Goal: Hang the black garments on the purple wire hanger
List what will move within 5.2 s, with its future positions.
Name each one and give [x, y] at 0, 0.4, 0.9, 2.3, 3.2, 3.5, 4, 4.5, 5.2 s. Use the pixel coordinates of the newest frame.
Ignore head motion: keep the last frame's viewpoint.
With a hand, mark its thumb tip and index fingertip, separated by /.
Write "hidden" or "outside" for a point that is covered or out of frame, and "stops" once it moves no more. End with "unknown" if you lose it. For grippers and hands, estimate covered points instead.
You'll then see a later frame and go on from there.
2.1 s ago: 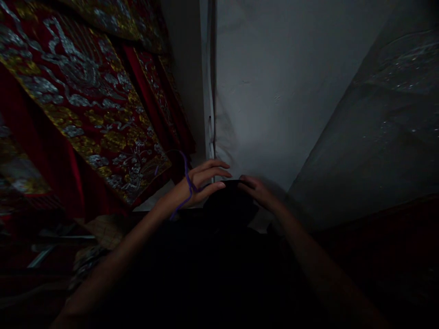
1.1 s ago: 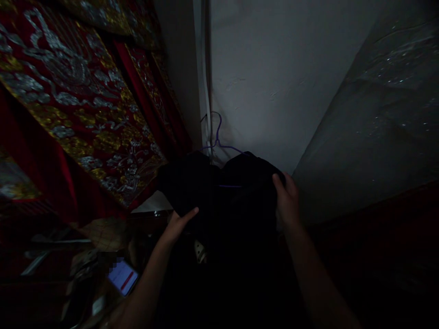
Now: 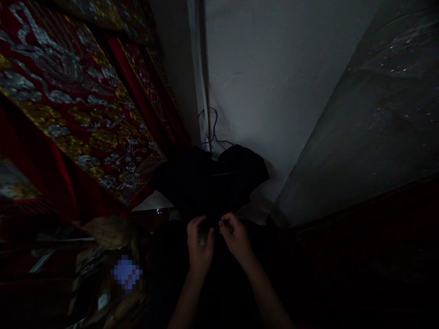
black garment: [211, 192] [215, 191] [215, 192] [218, 190] [222, 181] [222, 214] [218, 223] [212, 210] [208, 203]
purple wire hanger: [214, 147] [214, 147] [214, 147] [214, 147] [214, 147] [214, 147] [214, 147] [214, 147] [227, 146]
left hand: [210, 229]/[204, 218] [217, 229]/[218, 223] [220, 228]/[220, 226] [217, 169]/[219, 171] [168, 195]/[171, 201] [199, 203]/[200, 205] [209, 201]/[214, 199] unknown
right hand: [219, 222]/[221, 224] [219, 225]/[219, 221] [222, 224]/[219, 217] [222, 171]/[231, 178] [218, 210]/[221, 191] [232, 210]/[234, 201] [224, 199]/[220, 205] [223, 175]/[219, 177] [237, 174]/[242, 182]

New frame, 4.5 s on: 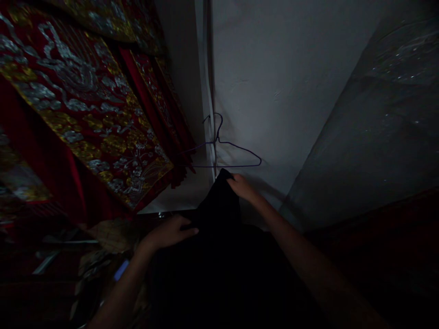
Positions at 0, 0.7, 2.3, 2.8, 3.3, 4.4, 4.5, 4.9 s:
black garment: [216, 215] [213, 207] [230, 194] [245, 181] [254, 204] [225, 178] [228, 185] [224, 193]
purple wire hanger: [219, 150] [234, 152] [218, 147] [222, 137] [223, 152] [215, 139] [216, 148] [216, 154]
right hand: [228, 179]/[223, 181] [242, 178]/[247, 186] unknown

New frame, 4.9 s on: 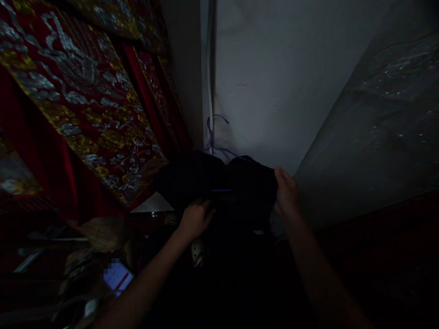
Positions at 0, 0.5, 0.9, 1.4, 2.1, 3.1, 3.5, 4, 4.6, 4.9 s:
black garment: [219, 194] [213, 194] [211, 194] [213, 195] [218, 196] [223, 199] [218, 244] [217, 213] [207, 205] [214, 200]
purple wire hanger: [215, 154] [212, 155] [212, 155] [212, 155] [212, 155] [212, 155] [212, 155] [212, 155] [225, 157] [220, 156]
left hand: [213, 209]/[214, 203] [216, 228]/[207, 215] [216, 235]/[217, 227] [214, 233]/[214, 228] [213, 191]/[211, 176] [189, 211]/[190, 213] [216, 209]/[219, 208] [203, 226]/[204, 228] [180, 180]/[179, 183] [182, 171]/[188, 165]
right hand: [274, 167]/[269, 170] [229, 222]/[227, 228] [218, 229]/[220, 237] [217, 230]/[221, 239] [221, 169]/[221, 179] [227, 214]/[231, 226] [215, 226]/[211, 220] [224, 178]/[220, 166] [235, 187]/[237, 192] [254, 180]/[260, 160]

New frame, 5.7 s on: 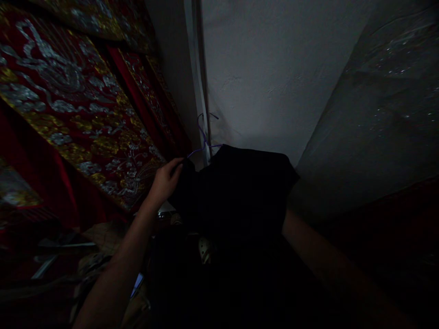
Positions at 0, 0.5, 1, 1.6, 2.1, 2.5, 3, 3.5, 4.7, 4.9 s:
black garment: [230, 194] [231, 185] [213, 201] [213, 231] [224, 225] [230, 175] [215, 193] [204, 194] stops
purple wire hanger: [206, 150] [209, 143] [173, 164] [203, 216] [191, 201] [236, 129] [211, 152] stops
left hand: [184, 165]/[187, 161] [181, 153]/[183, 152] [172, 162]/[175, 167] [231, 186]/[243, 189] [229, 191]/[237, 185] [158, 169]/[177, 171] [192, 206]/[187, 198] [205, 226]/[202, 222] unknown

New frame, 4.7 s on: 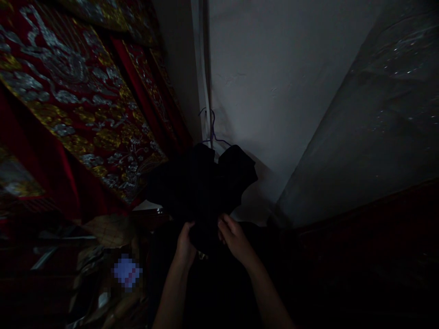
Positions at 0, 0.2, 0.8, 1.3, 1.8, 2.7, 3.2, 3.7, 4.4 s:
black garment: [206, 192] [207, 192] [214, 189] [215, 189] [212, 188] [226, 188] [221, 230] [210, 205] [211, 203]
purple wire hanger: [213, 146] [213, 146] [213, 146] [213, 146] [213, 146] [213, 146] [213, 146] [213, 146] [226, 150]
right hand: [216, 220]/[217, 228] [220, 221]/[223, 231] [218, 216]/[217, 222] [212, 163]/[211, 171] [212, 172]/[216, 181] [231, 207]/[230, 211] [225, 206]/[224, 212] [227, 168]/[230, 177] [238, 171]/[247, 182]

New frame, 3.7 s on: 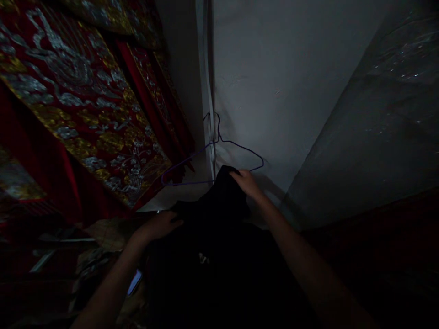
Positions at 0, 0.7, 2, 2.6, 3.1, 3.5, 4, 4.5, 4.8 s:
black garment: [213, 208] [214, 206] [208, 207] [234, 195] [228, 188] [246, 182] [202, 229] [219, 183] [219, 183]
purple wire hanger: [218, 154] [229, 152] [221, 156] [217, 146] [214, 147] [240, 124] [182, 202] [208, 139] [216, 145]
right hand: [229, 171]/[233, 180] [242, 174]/[250, 185] [228, 186]/[225, 190] [274, 156]/[271, 161] unknown

